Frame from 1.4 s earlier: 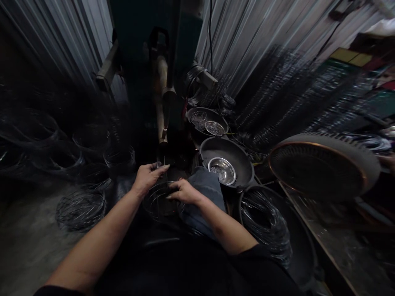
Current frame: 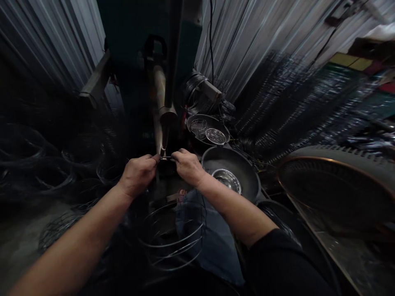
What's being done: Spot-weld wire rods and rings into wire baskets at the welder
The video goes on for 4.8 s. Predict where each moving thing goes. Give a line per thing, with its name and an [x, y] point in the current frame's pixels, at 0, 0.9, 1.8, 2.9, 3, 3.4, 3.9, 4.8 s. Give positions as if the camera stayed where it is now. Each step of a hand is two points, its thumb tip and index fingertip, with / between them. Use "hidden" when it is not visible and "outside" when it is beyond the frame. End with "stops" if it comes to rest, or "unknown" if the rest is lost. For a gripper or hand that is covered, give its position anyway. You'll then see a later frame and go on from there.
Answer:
round wire basket with arched handles: [172, 224] [169, 215] [168, 213] [169, 212] [169, 212] [168, 211] [161, 219] [172, 235]
left hand: [157, 163]/[160, 160] [155, 154]/[159, 154] [155, 153]/[159, 153] [155, 153]/[160, 153] [155, 153]/[160, 152] [158, 153]/[159, 155] [156, 158]/[156, 156] [157, 211]/[156, 199]
right hand: [176, 159]/[171, 160] [173, 151]/[170, 153] [175, 152]/[170, 152] [174, 151]/[171, 151] [173, 151]/[170, 151] [173, 151]/[170, 152] [173, 156]/[173, 156] [189, 216]/[183, 208]

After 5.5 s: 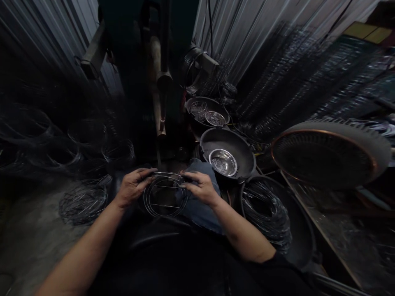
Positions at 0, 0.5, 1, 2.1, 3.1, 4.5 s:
round wire basket with arched handles: [166, 194] [166, 191] [164, 188] [167, 176] [164, 179] [167, 193]
left hand: [155, 177]/[157, 169] [142, 159]/[151, 159] [154, 156]/[155, 149] [150, 127]/[151, 126] [151, 139]/[152, 142] [155, 171]/[152, 173]
right hand: [182, 185]/[180, 176] [182, 171]/[177, 168] [179, 154]/[176, 152] [174, 127]/[169, 126] [175, 141]/[171, 138] [185, 169]/[188, 166]

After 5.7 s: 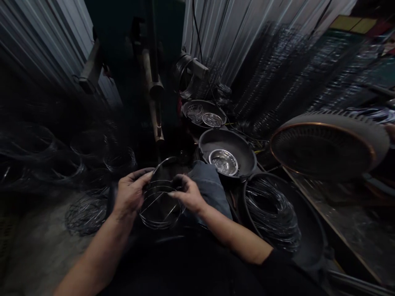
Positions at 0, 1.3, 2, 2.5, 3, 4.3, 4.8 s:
round wire basket with arched handles: [162, 197] [178, 199] [172, 196] [167, 194] [161, 196] [171, 178] [152, 160]
left hand: [156, 174]/[153, 171] [178, 190]/[177, 185] [175, 179]/[174, 173] [168, 173]/[168, 169] [148, 189]/[143, 177] [156, 185]/[159, 185] [142, 162]/[141, 158]
right hand: [171, 191]/[175, 177] [174, 201]/[174, 197] [181, 192]/[180, 188] [175, 179]/[176, 177] [178, 177]/[179, 172] [177, 164]/[179, 166] [184, 149]/[182, 145]

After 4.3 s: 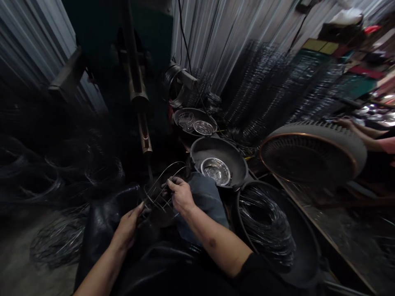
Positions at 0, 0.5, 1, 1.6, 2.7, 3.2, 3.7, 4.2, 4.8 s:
round wire basket with arched handles: [160, 194] [139, 176] [142, 153] [142, 150] [145, 148] [144, 151] [133, 184] [139, 195] [163, 219]
left hand: [144, 202]/[147, 202] [126, 179]/[126, 174] [137, 150]/[134, 146] [137, 144]/[133, 140] [139, 142]/[134, 139] [134, 150]/[132, 146] [111, 198]/[112, 195] [129, 230]/[129, 224] [136, 209]/[139, 188]
right hand: [167, 179]/[169, 180] [174, 163]/[173, 158] [169, 136]/[169, 135] [169, 132]/[170, 131] [172, 132]/[172, 134] [175, 132]/[177, 131] [164, 172]/[165, 174] [166, 176]/[170, 169] [176, 203]/[175, 196]

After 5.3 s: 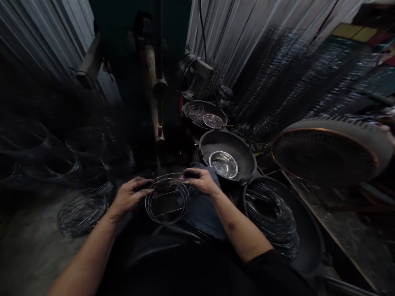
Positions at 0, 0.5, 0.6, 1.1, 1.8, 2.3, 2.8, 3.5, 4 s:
round wire basket with arched handles: [167, 199] [168, 197] [168, 197] [167, 198] [170, 188] [166, 181] [166, 180] [169, 180] [171, 180]
left hand: [152, 189]/[153, 181] [154, 186]/[154, 179] [155, 184]/[156, 178] [157, 182]/[159, 174] [149, 145]/[151, 142] [146, 135]/[149, 133] [147, 133]/[148, 138] [146, 134]/[149, 133] [147, 135]/[150, 138]
right hand: [184, 182]/[183, 174] [183, 178]/[183, 173] [183, 178]/[183, 174] [182, 178]/[183, 173] [176, 141]/[173, 139] [174, 133]/[171, 131] stops

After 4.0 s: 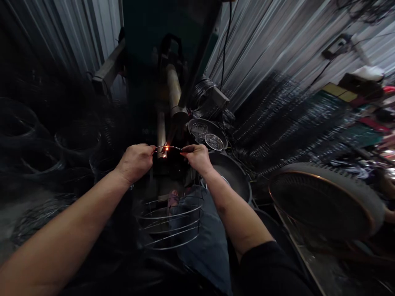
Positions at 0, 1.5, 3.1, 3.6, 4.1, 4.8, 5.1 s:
round wire basket with arched handles: [169, 207] [167, 205] [155, 213] [153, 210] [152, 208] [150, 188] [147, 187]
short wire rod: hidden hidden hidden hidden hidden [215, 208] [181, 181]
left hand: [153, 152]/[154, 154] [154, 151]/[156, 150] [130, 206]/[139, 208] unknown
right hand: [180, 153]/[180, 151] [182, 153]/[186, 151] [196, 185]/[199, 173] [226, 190]/[228, 188] [216, 187]/[217, 189] [215, 205]/[214, 206] [184, 183]/[183, 186]

